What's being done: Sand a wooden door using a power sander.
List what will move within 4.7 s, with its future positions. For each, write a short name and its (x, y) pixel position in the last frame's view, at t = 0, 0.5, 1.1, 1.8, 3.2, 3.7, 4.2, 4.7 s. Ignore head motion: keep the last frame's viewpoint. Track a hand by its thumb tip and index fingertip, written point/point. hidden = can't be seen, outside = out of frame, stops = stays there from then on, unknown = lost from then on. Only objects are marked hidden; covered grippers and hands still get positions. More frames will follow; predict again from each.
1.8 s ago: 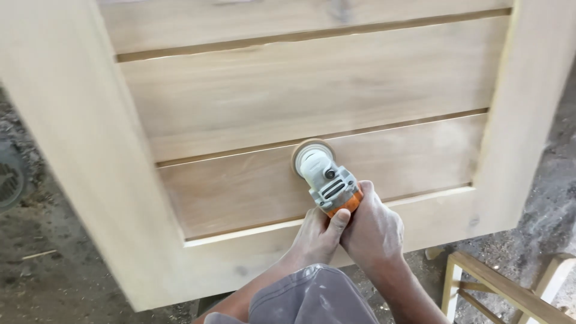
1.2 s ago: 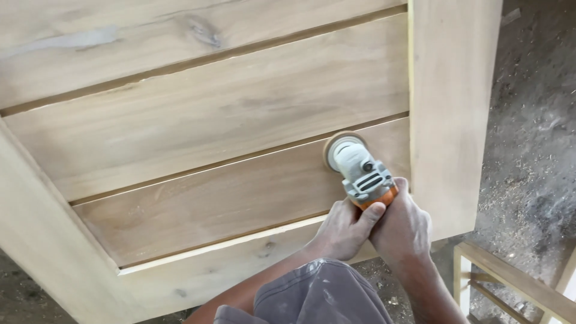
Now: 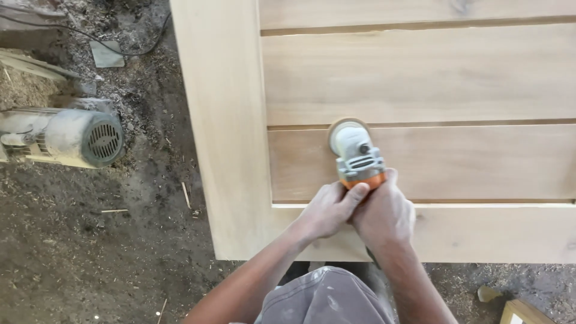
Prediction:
orange and grey power sander: (362, 176) (339, 201) (448, 220) (504, 224) (395, 230) (490, 245) (526, 257) (413, 228)
black power cord of the sander: hidden hidden hidden hidden hidden hidden (482, 319) (395, 297)
left hand: (367, 187)/(362, 195) (342, 212)/(349, 204) (469, 233)/(457, 226) (527, 233)/(480, 242) (399, 242)/(396, 243) (507, 260)/(484, 257) (549, 266)/(499, 259) (419, 241)/(405, 239)
right hand: (349, 197)/(381, 181) (336, 216)/(356, 199) (437, 234)/(463, 221) (477, 229)/(511, 220) (388, 248)/(411, 230) (478, 262)/(505, 251) (505, 263)/(532, 258) (400, 241)/(429, 232)

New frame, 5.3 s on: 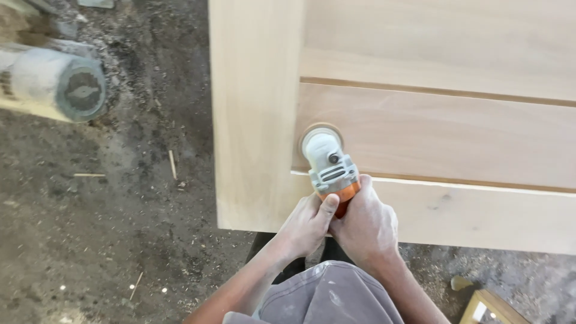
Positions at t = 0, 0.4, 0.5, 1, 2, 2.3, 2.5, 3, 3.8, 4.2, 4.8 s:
orange and grey power sander: (337, 184) (396, 215) (420, 224) (522, 239) (548, 176) (445, 155) (381, 138) (349, 164) (400, 205) (375, 174) (399, 168)
left hand: (336, 193)/(343, 196) (402, 227)/(390, 223) (429, 237)/(413, 231) (543, 251)/(501, 248) outside/(523, 187) (462, 160)/(436, 170) (388, 144)/(375, 157) (348, 175)/(348, 178) (401, 222)/(392, 221) (380, 186)/(377, 192) (368, 173)/(352, 161)
right hand: (325, 213)/(353, 188) (384, 234)/(408, 221) (409, 238)/(431, 229) (498, 246)/(522, 243) (520, 186)/(546, 179) (433, 174)/(464, 158) (366, 170)/(402, 147) (332, 194)/(368, 173) (387, 221)/(415, 207) (363, 205)/(393, 182) (395, 195)/(421, 175)

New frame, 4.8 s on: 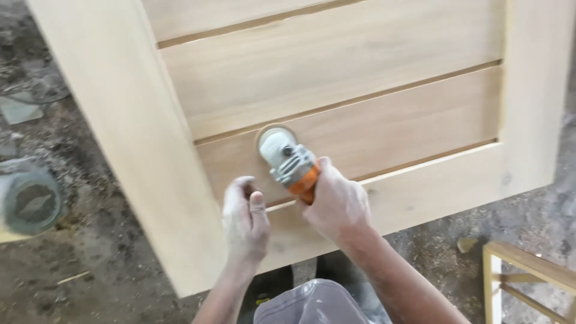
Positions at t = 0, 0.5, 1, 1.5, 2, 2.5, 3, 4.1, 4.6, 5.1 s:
orange and grey power sander: (297, 173) (470, 149) (345, 168) (327, 185) (453, 159) (424, 157) (308, 203) (434, 255) (505, 320) (411, 296)
black power cord of the sander: hidden (438, 239) (440, 239) (443, 240) (445, 240) (413, 246) hidden (395, 314) outside outside
left hand: (262, 191)/(257, 181) (301, 174)/(269, 133) (267, 189)/(235, 158) (253, 189)/(215, 163) (321, 170)/(277, 137) (286, 177)/(278, 148) (224, 208)/(211, 186) (280, 260)/(267, 240) (285, 236)/(287, 226) (334, 306)/(331, 275)
right hand: (301, 199)/(320, 172) (445, 162)/(473, 148) (335, 192)/(363, 171) (332, 211)/(347, 180) (435, 178)/(465, 158) (402, 176)/(433, 154) (321, 227)/(331, 195) (414, 271)/(427, 246) outside/(507, 293) (433, 311)/(400, 262)

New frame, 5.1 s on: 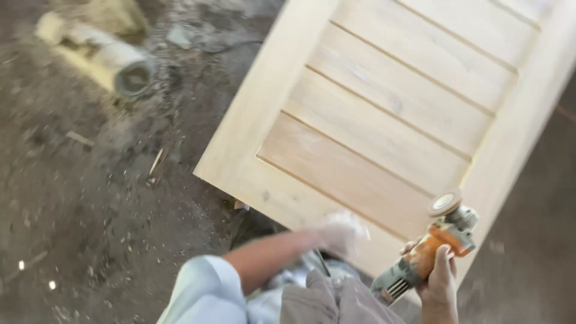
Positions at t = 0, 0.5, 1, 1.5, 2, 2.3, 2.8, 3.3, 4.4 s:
orange and grey power sander: (432, 248) (328, 161) (286, 167) (287, 172) (291, 170) (298, 178) (315, 194) (330, 205) (349, 214)
black power cord of the sander: (322, 263) (299, 256) (311, 270) (311, 270) (318, 275) (322, 280) (326, 284) (332, 284) (339, 270)
left hand: (359, 255)/(365, 242) (253, 281)/(249, 277) (275, 300)/(275, 299) (270, 304)/(270, 307) (279, 302)/(280, 305) (277, 301)/(279, 302) (276, 286)/(274, 293) (282, 280)/(282, 281) (292, 255)/(287, 255)
right hand: (449, 245)/(433, 231) (321, 152)/(318, 156) (269, 164)/(271, 169) (272, 169)/(278, 172) (274, 168)/(281, 170) (282, 176)/(289, 178) (299, 191)/(308, 193) (314, 203)/(321, 204) (335, 211)/(339, 213)

